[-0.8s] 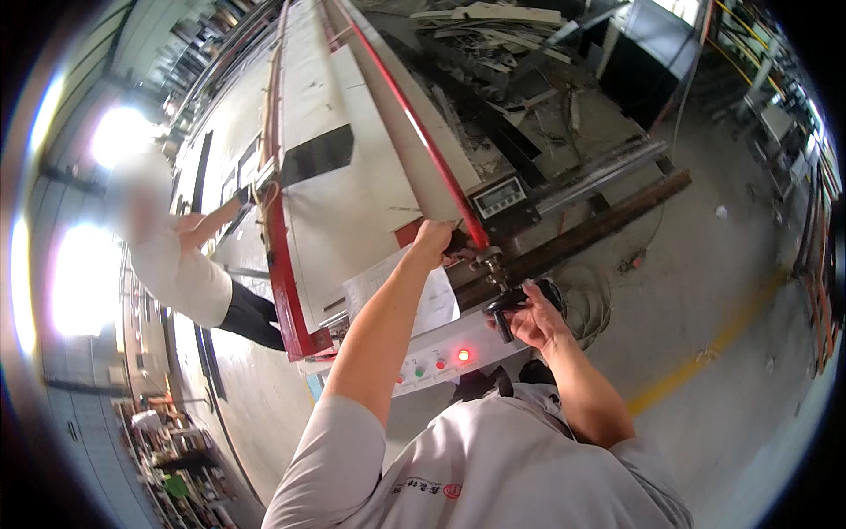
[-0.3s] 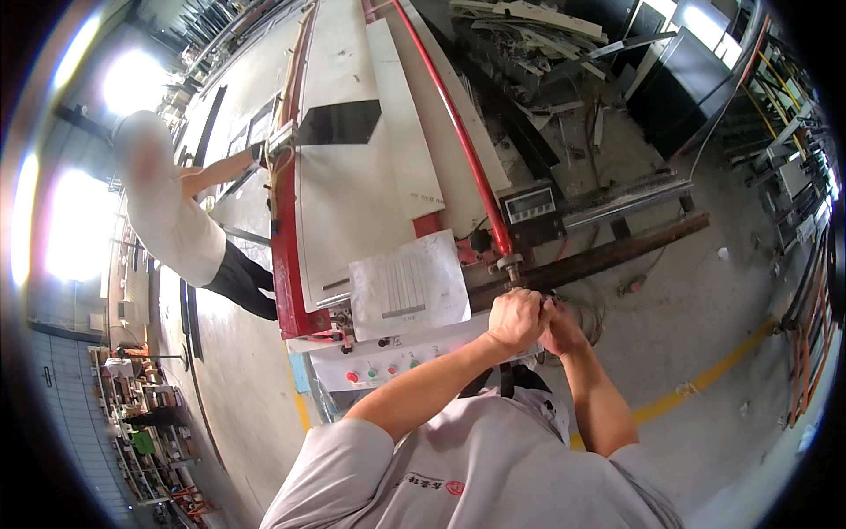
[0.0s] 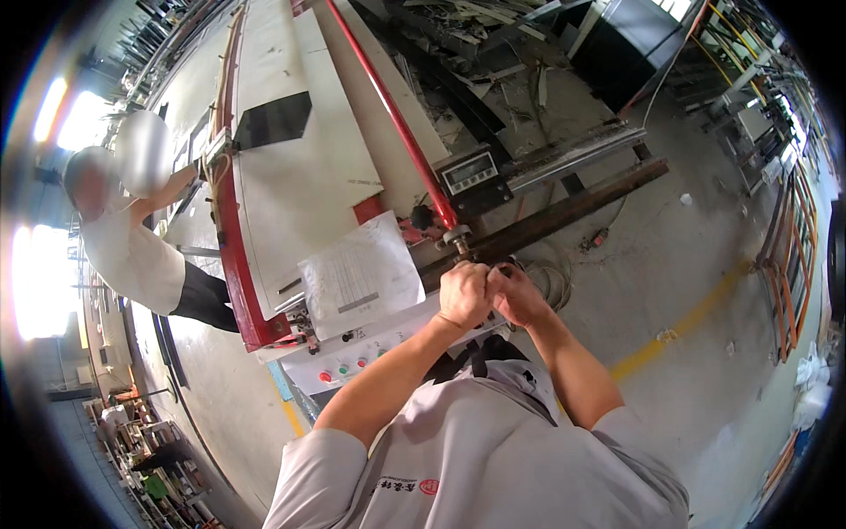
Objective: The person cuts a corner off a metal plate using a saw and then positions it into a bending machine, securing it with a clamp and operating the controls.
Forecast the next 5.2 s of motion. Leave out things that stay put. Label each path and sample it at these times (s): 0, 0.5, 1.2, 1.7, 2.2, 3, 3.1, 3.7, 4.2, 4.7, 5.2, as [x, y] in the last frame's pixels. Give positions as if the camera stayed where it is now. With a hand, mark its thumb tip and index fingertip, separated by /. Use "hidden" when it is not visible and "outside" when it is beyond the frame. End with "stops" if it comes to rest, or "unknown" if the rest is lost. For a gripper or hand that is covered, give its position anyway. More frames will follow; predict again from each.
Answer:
right hand: [489, 281]/[484, 277] [479, 278]/[483, 284] [482, 269]/[478, 275] [484, 268]/[481, 274] [485, 269]/[473, 266] [486, 267]/[481, 272] [486, 268]/[481, 272] [485, 267]/[473, 264] [488, 266]/[480, 271] stops

